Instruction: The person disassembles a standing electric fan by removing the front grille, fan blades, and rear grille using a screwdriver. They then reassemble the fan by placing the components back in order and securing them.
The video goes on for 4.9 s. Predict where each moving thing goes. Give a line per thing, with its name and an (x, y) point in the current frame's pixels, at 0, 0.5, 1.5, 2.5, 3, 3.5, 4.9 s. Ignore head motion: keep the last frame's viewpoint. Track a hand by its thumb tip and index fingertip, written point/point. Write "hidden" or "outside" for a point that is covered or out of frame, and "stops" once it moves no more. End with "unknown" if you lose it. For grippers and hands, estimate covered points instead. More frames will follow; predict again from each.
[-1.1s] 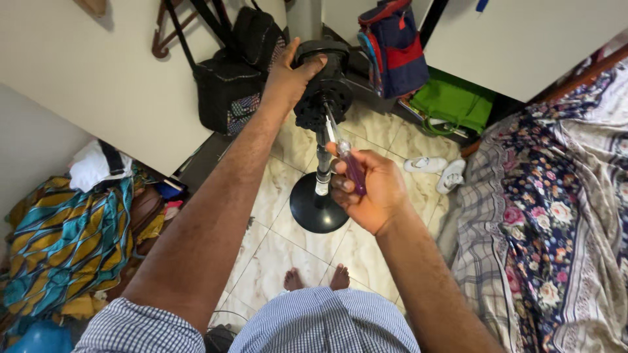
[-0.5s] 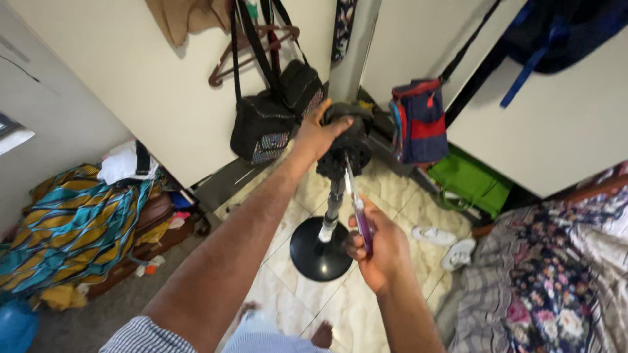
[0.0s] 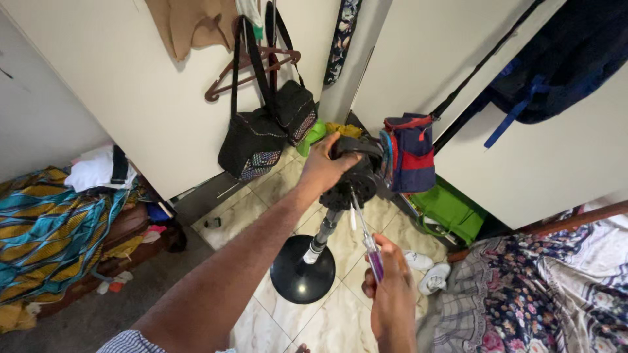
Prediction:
screwdriver with purple handle: (370, 242) (363, 240) (356, 243) (355, 239) (355, 236) (352, 234) (351, 232)
left hand: (358, 157)/(335, 134) (364, 172)/(331, 137) (357, 221)/(354, 235) (364, 231)/(360, 249) (362, 229)/(358, 247) (358, 228)/(358, 248) (357, 236)/(357, 250)
right hand: (382, 245)/(373, 236) (369, 246)/(377, 239) (368, 255)/(368, 253) (351, 262)/(362, 251) (352, 262)/(364, 253) (353, 263)/(366, 250) (357, 263)/(372, 257)

